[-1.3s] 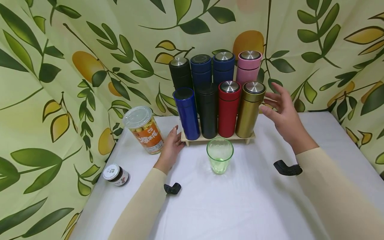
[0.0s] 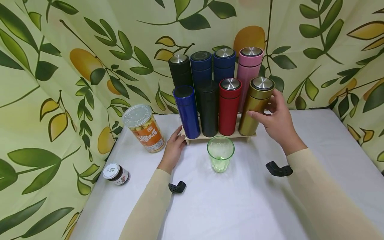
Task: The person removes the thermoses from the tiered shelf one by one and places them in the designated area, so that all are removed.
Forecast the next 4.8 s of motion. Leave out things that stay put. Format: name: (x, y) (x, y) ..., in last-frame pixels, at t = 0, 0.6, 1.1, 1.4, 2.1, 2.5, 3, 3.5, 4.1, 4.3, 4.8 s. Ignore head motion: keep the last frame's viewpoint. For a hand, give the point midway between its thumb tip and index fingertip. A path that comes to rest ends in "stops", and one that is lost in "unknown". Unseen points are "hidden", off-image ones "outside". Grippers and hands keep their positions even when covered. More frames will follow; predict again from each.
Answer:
gold thermos: (256, 107) (275, 98) (283, 100) (282, 101) (279, 104) (278, 105) (277, 105) stops
right hand: (260, 98) (281, 87) (292, 89) (291, 90) (287, 94) (289, 95) (301, 85) (314, 74) (281, 76) (266, 83) (241, 98)

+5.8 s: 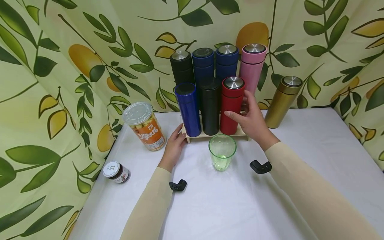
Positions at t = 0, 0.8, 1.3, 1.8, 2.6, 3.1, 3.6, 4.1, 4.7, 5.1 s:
red thermos: (231, 106) (250, 105) (268, 106) (284, 107) (303, 106) (308, 105) (305, 102) (303, 104) (301, 103) (300, 102)
right hand: (234, 99) (254, 99) (273, 100) (292, 101) (313, 100) (318, 97) (317, 95) (315, 98) (313, 97) (321, 97)

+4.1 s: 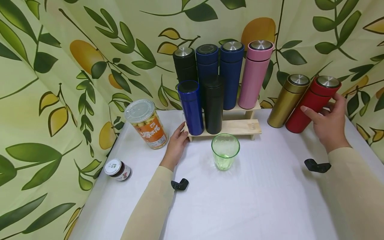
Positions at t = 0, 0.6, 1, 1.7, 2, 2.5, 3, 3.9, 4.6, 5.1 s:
all-black thermos: (214, 105) (214, 105) (214, 105) (214, 105) (214, 105) (214, 105) (214, 105) (213, 104) (219, 103) (230, 102)
right hand: (322, 97) (321, 96) (329, 96) (367, 65) (340, 63) (278, 77) (238, 87) (215, 89) (222, 87) (235, 87)

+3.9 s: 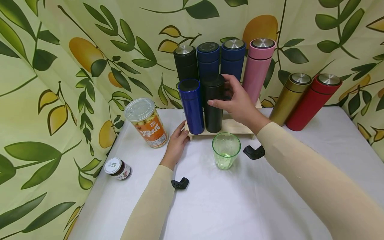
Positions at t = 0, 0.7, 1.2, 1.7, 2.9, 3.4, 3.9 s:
all-black thermos: (214, 103) (220, 101) (231, 101) (250, 101) (317, 108) (348, 105) (351, 105)
right hand: (217, 88) (223, 86) (236, 85) (257, 85) (333, 93) (374, 89) (369, 93)

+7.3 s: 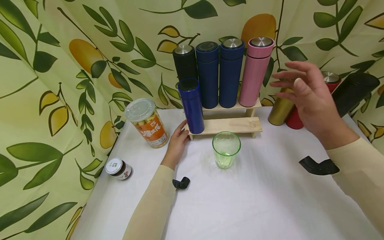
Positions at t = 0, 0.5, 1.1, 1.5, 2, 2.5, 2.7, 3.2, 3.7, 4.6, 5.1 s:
glossy royal blue thermos: (193, 106) (193, 106) (193, 106) (193, 106) (192, 106) (193, 106) (193, 106) (195, 98) (215, 86) (260, 91) (283, 104)
right hand: (293, 71) (246, 82) (210, 87) (197, 83) (189, 87) (189, 90) (191, 90) (195, 80) (219, 67) (271, 71) (295, 86)

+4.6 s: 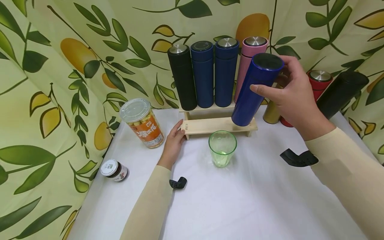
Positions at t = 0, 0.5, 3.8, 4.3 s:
glossy royal blue thermos: (255, 90) (277, 103) (355, 108) (355, 108)
right hand: (265, 70) (289, 85) unknown

